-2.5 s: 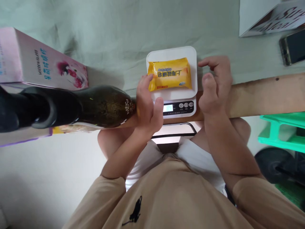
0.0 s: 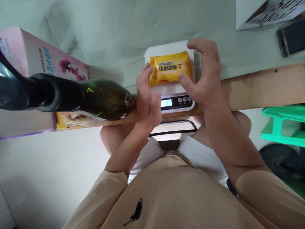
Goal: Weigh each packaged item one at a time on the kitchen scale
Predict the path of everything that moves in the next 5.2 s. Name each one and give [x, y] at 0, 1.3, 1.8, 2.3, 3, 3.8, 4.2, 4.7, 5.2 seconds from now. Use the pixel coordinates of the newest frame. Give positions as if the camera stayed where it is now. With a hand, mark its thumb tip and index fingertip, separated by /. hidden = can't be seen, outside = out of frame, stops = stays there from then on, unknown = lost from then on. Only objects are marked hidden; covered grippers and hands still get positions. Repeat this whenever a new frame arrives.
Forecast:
yellow wrapped soap bar: [170, 69] [179, 72] hidden hidden [21, 131] [52, 115] [51, 112] [49, 109] [49, 109]
left hand: [155, 100]/[150, 69] [161, 128]/[169, 91] [189, 144]/[180, 136] [179, 161]/[178, 143] [172, 150]/[170, 142] [178, 149]/[178, 138] [171, 149]/[170, 141] [166, 144]/[167, 136] [183, 139]/[181, 140]
right hand: [178, 79]/[182, 48] [176, 90]/[188, 64] unknown

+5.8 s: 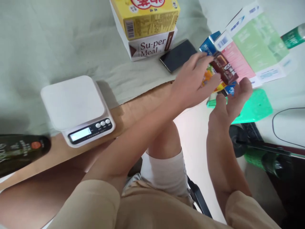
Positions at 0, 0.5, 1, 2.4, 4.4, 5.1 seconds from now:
brown cocoa biscuit packet: [225, 67] [228, 66] [87, 96] [59, 112] [78, 108] outside
left hand: [228, 66]/[217, 61] [237, 74]/[230, 62] [93, 116]/[84, 81] [27, 150]/[37, 117] unknown

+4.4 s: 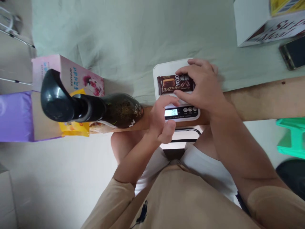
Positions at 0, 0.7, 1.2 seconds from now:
brown cocoa biscuit packet: [176, 83] [151, 53] [33, 66]
right hand: [173, 92]/[175, 76] [152, 67]/[155, 54] [39, 71]/[35, 62]

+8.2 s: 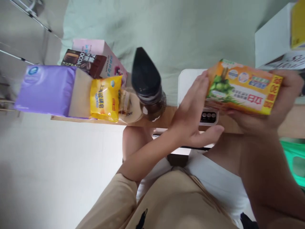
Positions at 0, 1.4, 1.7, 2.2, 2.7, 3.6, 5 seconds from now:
orange laundry soap pack: [244, 88] [140, 61] [133, 62] [130, 63] stops
left hand: [219, 132]/[213, 76] [225, 166]/[223, 160] [221, 181]/[217, 170] [204, 180]/[201, 164] [222, 151]/[208, 145] outside unknown
right hand: [229, 122]/[269, 76] [146, 70]/[136, 49] [140, 72]/[124, 53] [134, 72]/[120, 57] [192, 63]/[179, 25] outside [263, 102]/[263, 78]

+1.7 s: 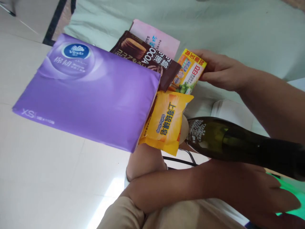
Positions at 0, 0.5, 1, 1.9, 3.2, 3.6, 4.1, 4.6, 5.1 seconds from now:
orange laundry soap pack: [189, 73] [185, 72] [183, 71] stops
green and white toothpaste box: hidden hidden hidden outside [270, 125] [265, 124] [273, 129] stops
left hand: outside/[255, 210] [245, 221]/[236, 200] [285, 203]/[250, 184] outside unknown
right hand: [191, 85]/[182, 59] [184, 84]/[175, 61] [249, 98]/[264, 62] outside [302, 154]/[298, 131] [271, 145]/[276, 128] [276, 150]/[283, 135] [277, 149]/[284, 134] [275, 147]/[287, 134]

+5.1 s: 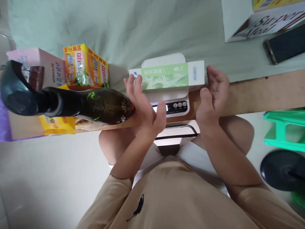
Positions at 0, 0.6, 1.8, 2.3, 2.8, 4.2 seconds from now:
green and white toothpaste box: [167, 76] [170, 74] [93, 34] [89, 44] [118, 39] [167, 65]
left hand: [165, 103]/[139, 77] [158, 107]/[137, 81] unknown
right hand: [202, 91]/[210, 70] [196, 95]/[212, 67] outside [76, 17]/outside [113, 11]/outside outside

